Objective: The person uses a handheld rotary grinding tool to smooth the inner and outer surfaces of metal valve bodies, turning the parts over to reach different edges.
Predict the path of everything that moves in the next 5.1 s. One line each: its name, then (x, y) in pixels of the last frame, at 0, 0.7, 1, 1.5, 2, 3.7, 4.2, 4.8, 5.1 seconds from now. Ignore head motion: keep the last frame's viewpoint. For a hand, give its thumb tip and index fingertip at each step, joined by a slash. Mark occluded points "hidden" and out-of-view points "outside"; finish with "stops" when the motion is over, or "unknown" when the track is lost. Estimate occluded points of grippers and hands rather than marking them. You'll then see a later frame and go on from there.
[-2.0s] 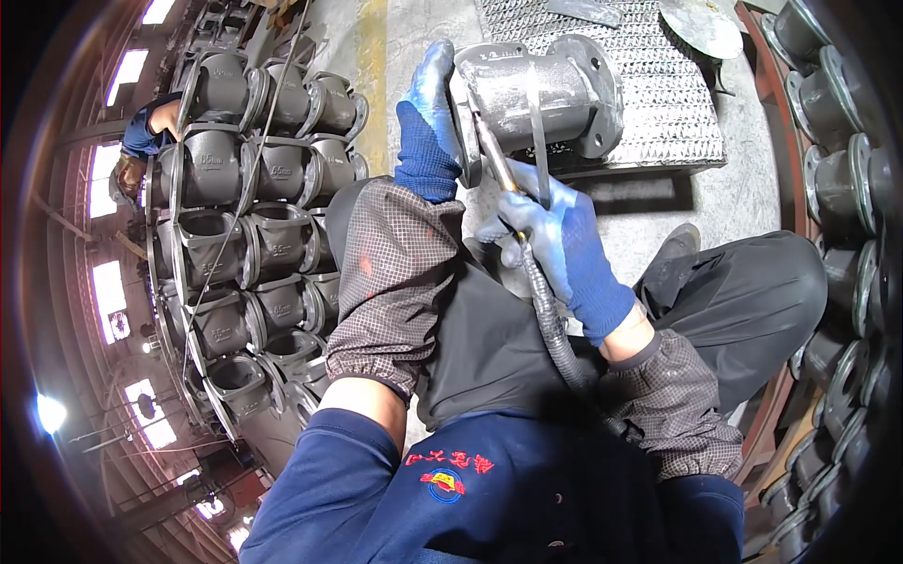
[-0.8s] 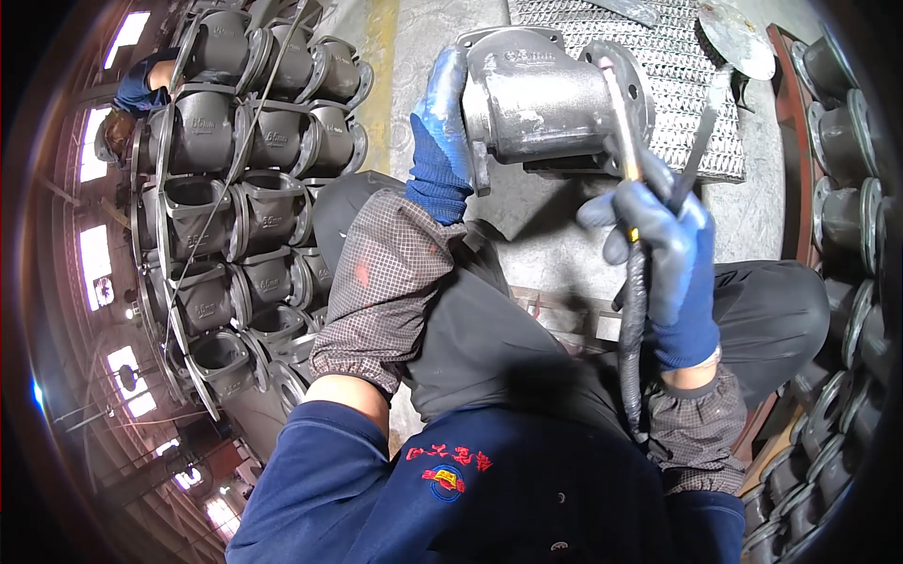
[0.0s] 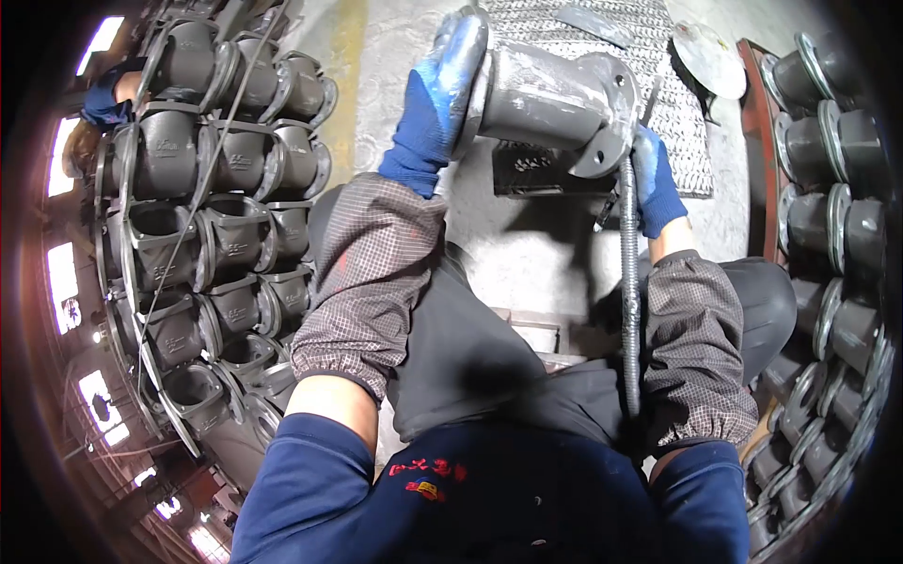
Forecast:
grey cast metal valve body: (543, 99) (534, 128) (531, 136) (531, 136) (531, 136) (531, 136) (532, 155) (531, 129) (549, 131)
rotary grinder with ribbed hose: (628, 169) (645, 172) (703, 172) (525, 228) (535, 237) (567, 334) stops
flat metal file: (650, 110) (674, 87) (765, 146) (585, 207) (589, 217) hidden (650, 90) (647, 64) (668, 74)
left hand: (488, 62)/(482, 24) (424, 70)/(460, 73) (428, 84)/(435, 79) (484, 150)/(536, 157) (497, 158)/(546, 169) (414, 95)/(436, 100) (448, 73)/(453, 48) (478, 65)/(457, 32) (535, 60)/(476, 21)
right hand: (632, 121)/(612, 125) (644, 119)/(626, 107) (711, 151)/(691, 125) (562, 261)/(530, 252) (554, 278)/(532, 264) (648, 127)/(636, 118) (614, 130)/(609, 107) (630, 70)/(612, 100) (640, 93)/(638, 120)

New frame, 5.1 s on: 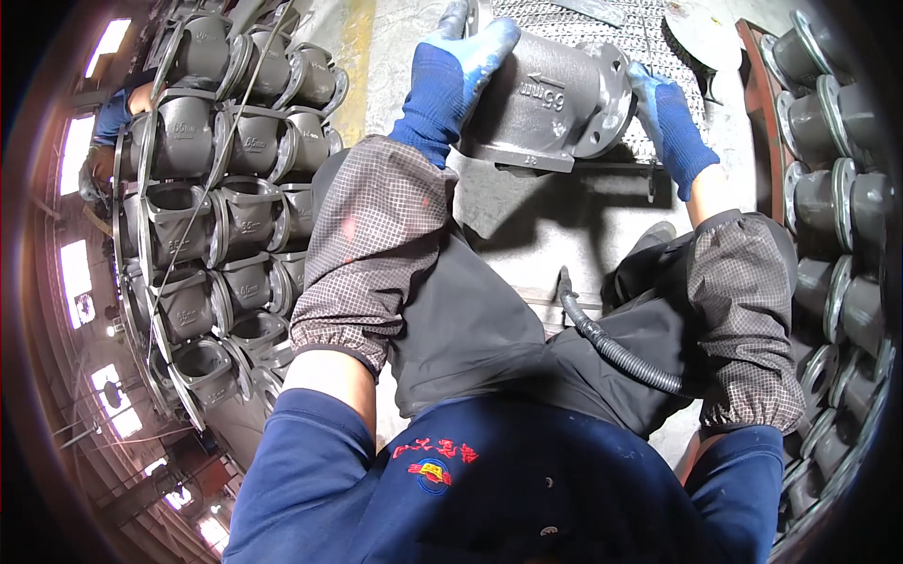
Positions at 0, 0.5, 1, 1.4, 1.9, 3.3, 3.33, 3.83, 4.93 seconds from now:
grey cast metal valve body: (539, 99) (595, 102) (578, 115) (519, 115) (519, 101) (575, 87) (578, 84) (596, 95) (589, 88)
rotary grinder with ribbed hose: (570, 302) (570, 302) (570, 302) (570, 302) (570, 302) (570, 302) (570, 302) (570, 302) (622, 142)
flat metal file: (655, 44) (691, 59) (703, 57) (655, 19) (653, 48) (695, 50) (699, 50) (743, 129) (702, 137)
left hand: (519, 32)/(468, 4) (640, 196)/(675, 149) (488, 62)/(496, 58) (428, 70)/(478, 68) (412, 39)/(446, 61) (499, 61)/(511, 57) (502, 56)/(515, 53) (524, 46)/(533, 67) (579, 41)/(605, 64)
right hand: (632, 66)/(632, 94) (672, 73)/(658, 88) (670, 68)/(650, 88) (612, 39)/(588, 63) (619, 63)/(602, 83) (668, 74)/(660, 68) (670, 77)/(660, 71) (703, 153)/(688, 143) (630, 181)/(622, 150)

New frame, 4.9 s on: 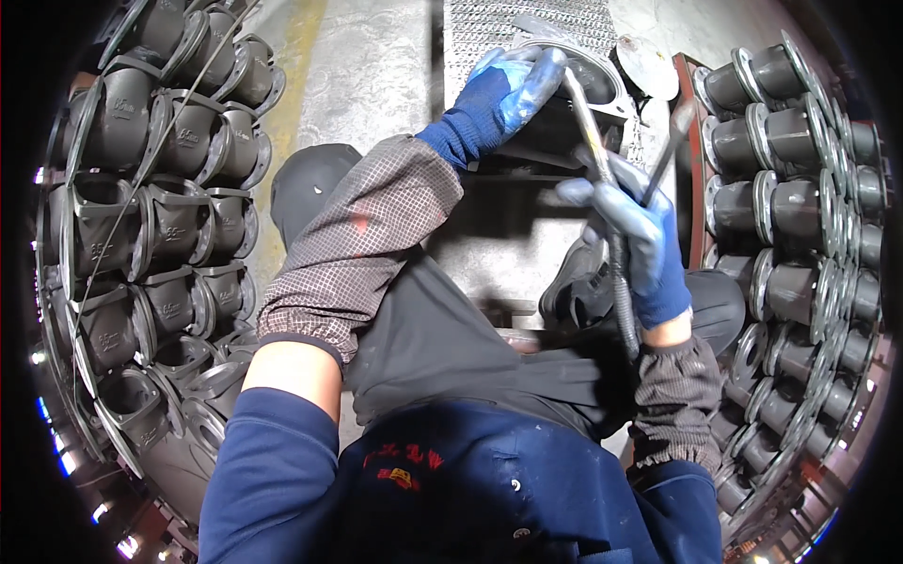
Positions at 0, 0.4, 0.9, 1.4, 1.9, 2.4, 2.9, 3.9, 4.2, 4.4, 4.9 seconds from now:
grey cast metal valve body: (567, 106) (568, 104) (562, 115) (551, 114) (542, 113) stops
rotary grinder with ribbed hose: (598, 155) (539, 124) (670, 113) (642, 102) (614, 63) (588, 68) (584, 68) (585, 62) (585, 63) (608, 63) (583, 62)
flat metal file: (666, 155) (505, 141) (717, 107) (671, 87) (609, 40) (559, 59) (556, 57) (573, 56) (573, 55) (598, 54) (571, 56)
left hand: (562, 63)/(569, 86) (558, 89)/(565, 108) (528, 85)/(530, 84) (497, 46)/(482, 67) stops
right hand: (606, 188)/(589, 162) (529, 150)/(548, 151) (664, 104)/(621, 106) (635, 94)/(626, 100) (643, 80)/(613, 62) (605, 72)/(583, 66) (601, 71)/(582, 66) (606, 71)/(582, 56) stops

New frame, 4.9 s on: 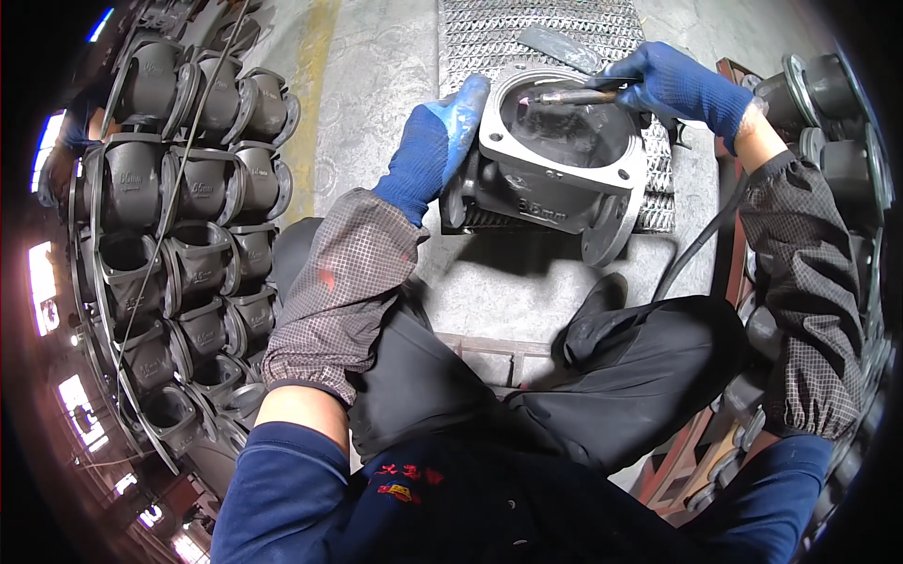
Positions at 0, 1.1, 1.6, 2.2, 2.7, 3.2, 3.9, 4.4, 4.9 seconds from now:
grey cast metal valve body: (550, 158) (549, 161) (549, 161) (550, 160) (549, 159) (550, 159) (549, 160) (546, 158) (553, 177)
rotary grinder with ribbed hose: (595, 96) (595, 101) (595, 103) (602, 98) (601, 95) (603, 94) (598, 102) (592, 103) (642, 128)
flat metal file: (586, 83) (581, 91) (575, 92) (592, 85) (598, 81) (603, 80) (584, 96) (579, 91) (656, 119)
left hand: (481, 81)/(485, 111) (481, 81)/(481, 113) (484, 84)/(482, 112) (486, 81)/(482, 106) (486, 78)/(478, 101) (486, 77)/(480, 107) (484, 79)/(481, 106) (479, 83)/(481, 107) (477, 117)/(482, 125)
right hand: (628, 102)/(602, 85) (625, 98)/(599, 82) (619, 109)/(597, 84) (627, 102)/(602, 84) (629, 101)/(609, 81) (629, 100)/(610, 82) (626, 102)/(608, 89) (618, 106)/(599, 89) (672, 150)/(648, 121)

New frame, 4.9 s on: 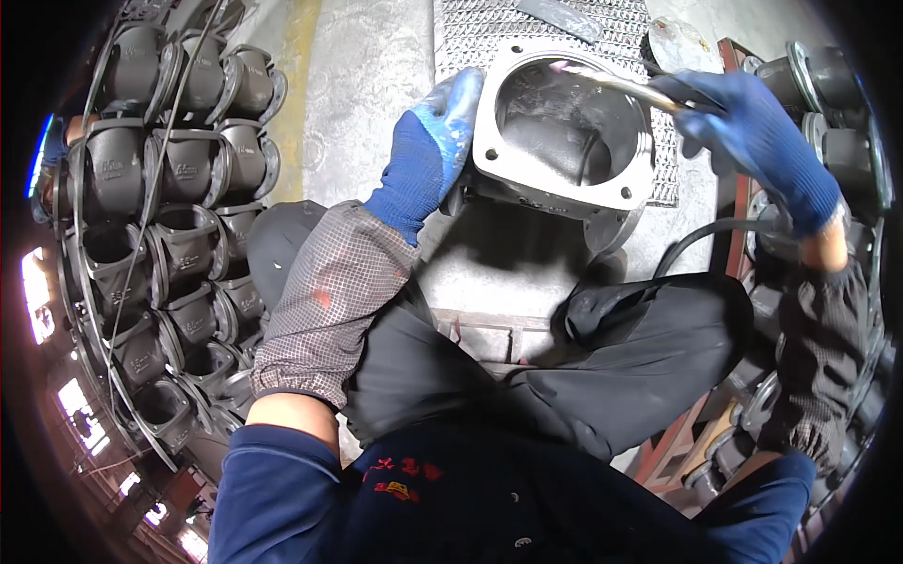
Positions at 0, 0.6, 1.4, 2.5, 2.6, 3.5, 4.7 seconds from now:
grey cast metal valve body: (557, 144) (567, 143) (570, 153) (511, 144) (492, 149) (490, 125) (460, 147)
rotary grinder with ribbed hose: (652, 96) (618, 102) (749, 145) (622, 193) (611, 190) (599, 144) (585, 190)
flat metal file: (666, 87) (598, 117) (797, 119) (650, 106) (630, 103) (636, 88) (598, 91)
left hand: (478, 80)/(481, 90) (493, 80)/(484, 84) (496, 95)/(476, 93) (405, 89)/(441, 88) (397, 104)/(417, 87) (453, 121)/(394, 60) (358, 88)/(380, 73)
right hand: (682, 119)/(657, 89) (659, 103)/(629, 92) (757, 165)/(736, 132) (609, 142)/(605, 137) (593, 142)/(588, 137) (596, 104)/(587, 110) (564, 145)/(559, 128)

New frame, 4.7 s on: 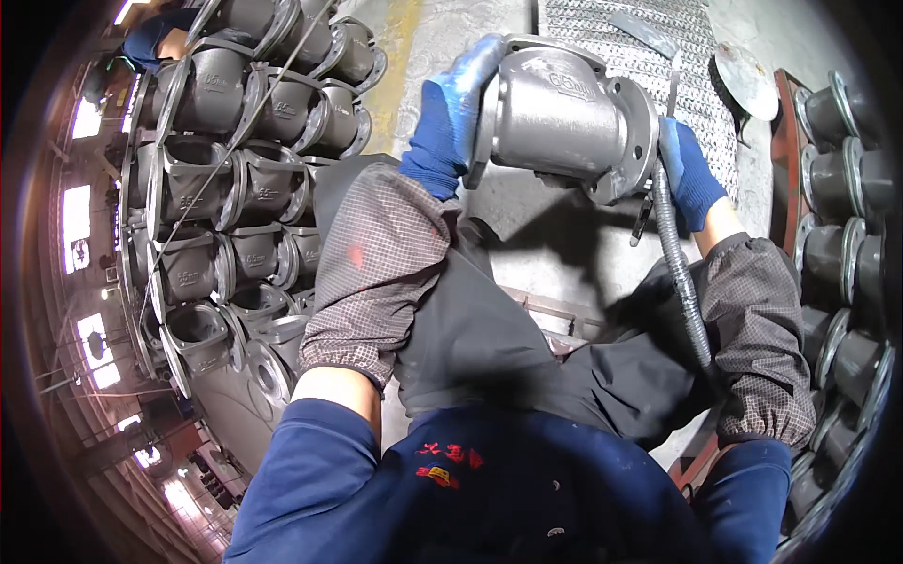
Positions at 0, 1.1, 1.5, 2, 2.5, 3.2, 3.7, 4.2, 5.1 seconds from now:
grey cast metal valve body: (562, 118) (560, 91) (553, 155) (570, 125) (584, 117) (580, 107) (562, 100) (544, 88) (553, 91)
rotary grinder with ribbed hose: (660, 176) (653, 158) (664, 171) (675, 116) (698, 97) (541, 155) (622, 177) (610, 158) (685, 182)
flat metal file: (673, 92) (671, 76) (671, 91) (683, 54) (728, 54) (606, 135) (672, 173) (642, 164) (735, 189)
left hand: (492, 47)/(504, 45) (486, 45)/(480, 24) (496, 95)/(488, 56) (493, 23)/(515, 31) (542, 35)/(542, 19) (515, 52)/(513, 20) outside/(503, 3) outside (476, 6)/(489, 6)
right hand: (645, 134)/(640, 121) (647, 96)/(632, 101) (647, 145)/(639, 122) (647, 84)/(635, 71) (694, 56)/(686, 57) (546, 181)/(527, 160) (628, 203)/(609, 180) (605, 170)/(609, 150) (688, 201)/(672, 186)

